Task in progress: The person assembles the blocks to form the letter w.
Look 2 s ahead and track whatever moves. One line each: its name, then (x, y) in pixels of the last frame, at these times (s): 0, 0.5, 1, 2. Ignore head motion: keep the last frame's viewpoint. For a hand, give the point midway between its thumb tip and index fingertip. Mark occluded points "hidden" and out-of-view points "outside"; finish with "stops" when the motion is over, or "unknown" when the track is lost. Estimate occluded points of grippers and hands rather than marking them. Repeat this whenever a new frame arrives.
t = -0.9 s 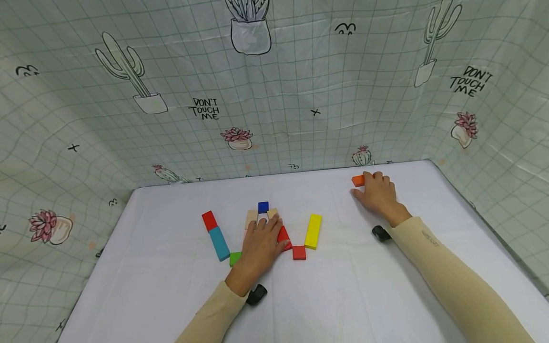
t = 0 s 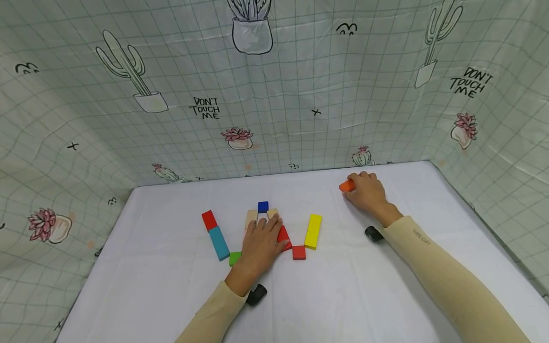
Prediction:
orange rectangular block: (347, 186) (328, 199) (321, 205) (318, 208)
right hand: (348, 186) (329, 198) (321, 204) (319, 206)

